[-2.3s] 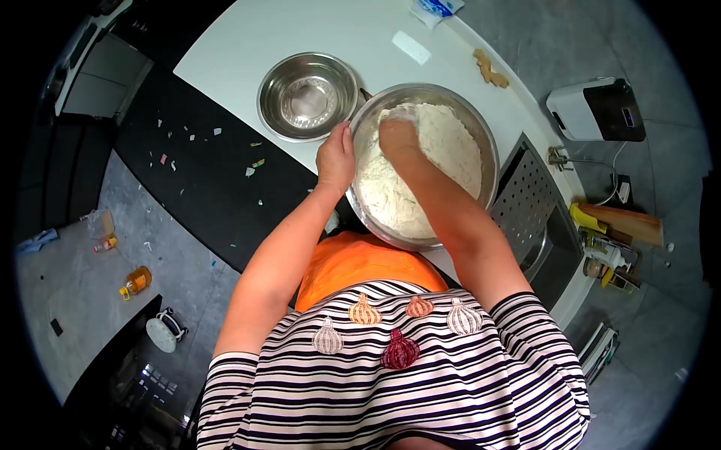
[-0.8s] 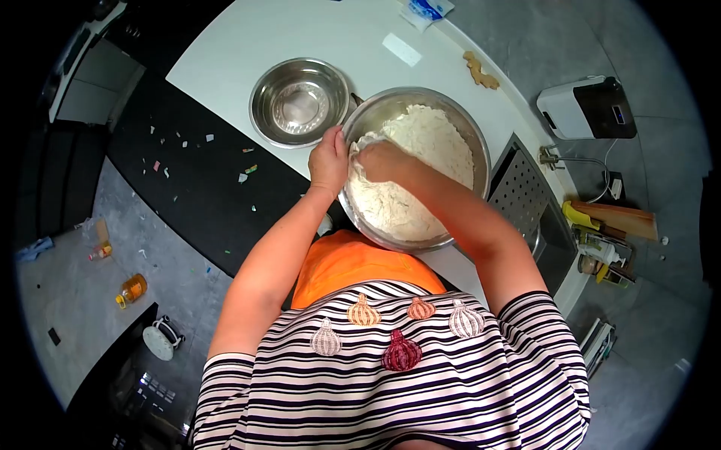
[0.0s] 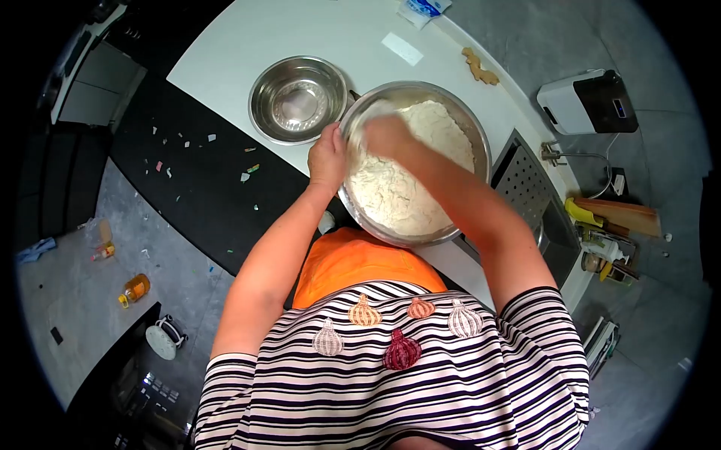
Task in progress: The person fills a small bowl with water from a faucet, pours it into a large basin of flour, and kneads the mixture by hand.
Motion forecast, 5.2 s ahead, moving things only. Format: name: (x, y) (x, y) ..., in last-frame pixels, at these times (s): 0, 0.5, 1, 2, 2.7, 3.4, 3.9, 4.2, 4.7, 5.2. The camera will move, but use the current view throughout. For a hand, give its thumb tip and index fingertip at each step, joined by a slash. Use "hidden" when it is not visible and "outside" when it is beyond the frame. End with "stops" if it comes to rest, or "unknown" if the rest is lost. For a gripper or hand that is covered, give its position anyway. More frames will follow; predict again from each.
left hand: (339, 131)/(339, 124) (337, 130)/(338, 121) (338, 131)/(339, 121) (343, 120)/(345, 110) (368, 97)/(383, 80) (375, 92)/(396, 76) (372, 93)/(391, 78) (373, 92)/(393, 78) (372, 93)/(391, 79) (381, 91)/(393, 78)
right hand: (371, 142)/(374, 140) (366, 194)/(371, 190) (389, 130)/(396, 124) (396, 167)/(407, 152) (409, 161)/(417, 149) (405, 159)/(407, 145) (401, 208)/(399, 193) (401, 165)/(397, 157) (387, 194)/(389, 189) (376, 192)/(380, 183)

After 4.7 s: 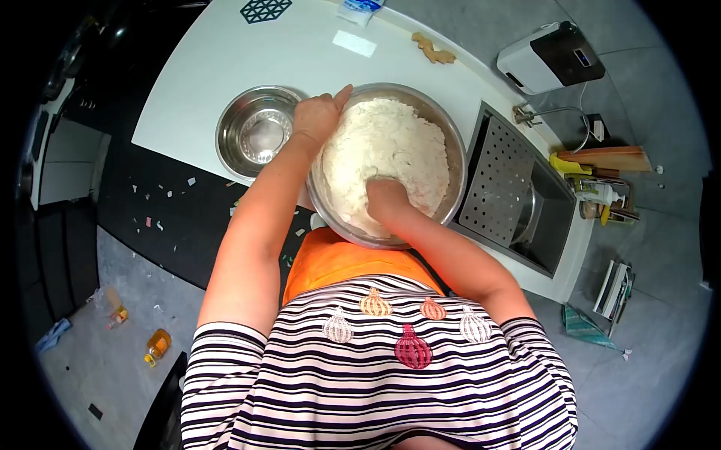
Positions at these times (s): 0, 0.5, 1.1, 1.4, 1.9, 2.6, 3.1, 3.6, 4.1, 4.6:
small steel bowl: (264, 133) (264, 133) (264, 133) (264, 133) (264, 133) (264, 133) (263, 132) (262, 135) (241, 163) (289, 181)
left hand: (332, 107)/(347, 88) (341, 103)/(349, 87) (340, 104)/(347, 88) (338, 107)/(345, 91) (339, 103)/(346, 88) (272, 192)/(284, 194) (253, 168)/(262, 168) (255, 171)/(262, 167) (232, 213)/(239, 204) (269, 234)/(270, 222)
right hand: (372, 202)/(373, 196) (361, 202)/(363, 192) (375, 179)/(383, 168) (368, 189)/(376, 170) (387, 175)/(390, 160) (412, 164)/(407, 153) (380, 177)/(376, 176) (408, 185)/(404, 166) stops

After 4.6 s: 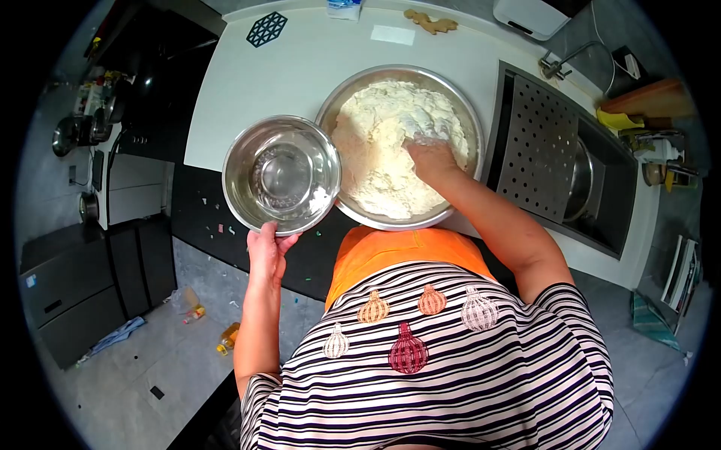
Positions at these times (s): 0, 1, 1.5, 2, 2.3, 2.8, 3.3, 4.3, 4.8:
small steel bowl: (282, 175) (255, 163) (269, 157) (281, 140) stops
left hand: (275, 222)/(279, 212) (264, 201)/(273, 194) (282, 182)/(288, 173) (283, 171)/(300, 170) (308, 165)/(320, 168) (314, 153)/(316, 156) (315, 152)/(314, 151) stops
right hand: (421, 159)/(408, 146) (410, 162)/(401, 144) (413, 153)/(408, 136) (348, 146)/(355, 137) (348, 144)/(358, 135) (370, 171)/(386, 159) (401, 208)/(395, 205) (392, 199)/(400, 175) (363, 171)/(378, 153)

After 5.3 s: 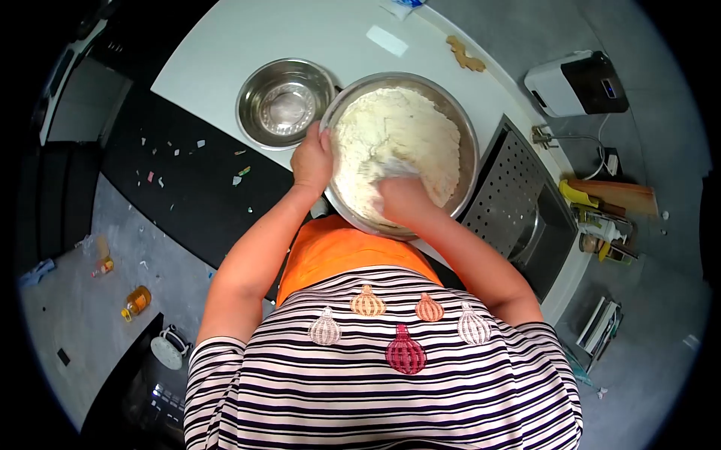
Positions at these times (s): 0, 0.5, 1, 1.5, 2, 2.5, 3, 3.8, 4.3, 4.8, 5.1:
right hand: (372, 209)/(380, 191) (375, 197)/(388, 184) (358, 171)/(370, 163) (383, 126)/(399, 119) (380, 186)/(388, 168) (389, 136)/(400, 124) (366, 192)/(374, 178) (362, 171)/(364, 166) (376, 120)/(388, 111) (344, 154)/(346, 152) (394, 100)/(404, 99)

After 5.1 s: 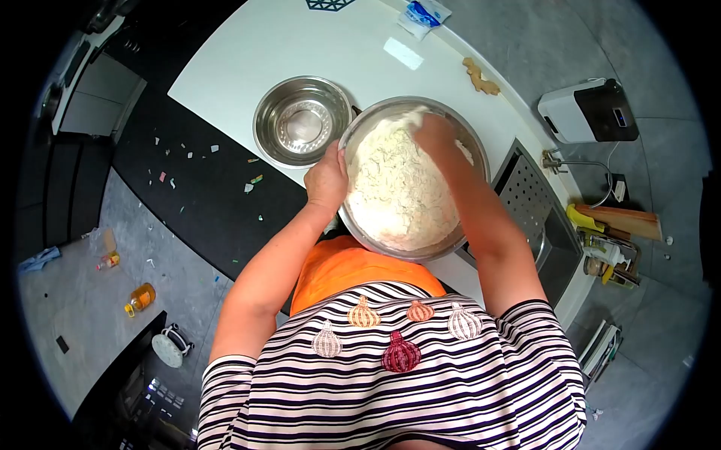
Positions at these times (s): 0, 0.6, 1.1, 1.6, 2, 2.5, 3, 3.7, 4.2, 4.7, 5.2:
large steel basin of flour: (413, 179) (415, 181) (416, 181) (415, 181) (416, 182) (417, 182) (415, 183) (414, 184) (418, 189) (428, 190) (421, 189)
left hand: (342, 153)/(337, 143) (343, 151)/(340, 142) (343, 149)/(338, 144) (343, 149)/(339, 142) (343, 149)/(339, 144) (343, 149)/(339, 144) (343, 149)/(339, 144) (348, 149)/(340, 144) (347, 209)/(338, 208) (348, 176)/(341, 179) (347, 193)/(346, 193)
right hand: (410, 124)/(419, 123) (361, 188)/(366, 175) (364, 173)/(381, 164) (399, 226)/(395, 215) (399, 190)/(405, 168) (392, 193)/(389, 184) (392, 209)/(394, 188) (407, 227)/(402, 214) (434, 221)/(443, 202) (438, 173)/(448, 171) (392, 184)/(412, 165)

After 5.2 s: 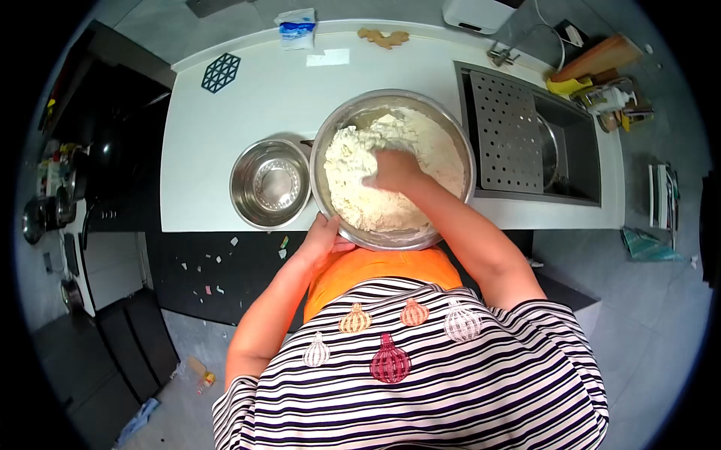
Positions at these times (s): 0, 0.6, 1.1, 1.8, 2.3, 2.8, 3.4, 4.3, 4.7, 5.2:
small steel bowl: (272, 183) (272, 183) (272, 183) (272, 183) (272, 183) (272, 183) (272, 183) (262, 182) (251, 161) (300, 126)
left hand: (338, 216)/(339, 214) (323, 187)/(318, 185) (334, 202)/(323, 200) (332, 203)/(322, 201) (333, 202)/(323, 205) (333, 202)/(321, 203) (312, 209)/(324, 217) (270, 216)/(279, 209) (252, 207)/(263, 200) (283, 174)/(295, 170)
right hand: (367, 183)/(374, 155) (407, 207)/(418, 194) (376, 152)/(387, 145) (422, 153)/(432, 146) (413, 165)/(422, 155) (358, 156)/(369, 147) (410, 180)/(418, 170) (387, 202)/(395, 185) (385, 201)/(394, 184) unknown

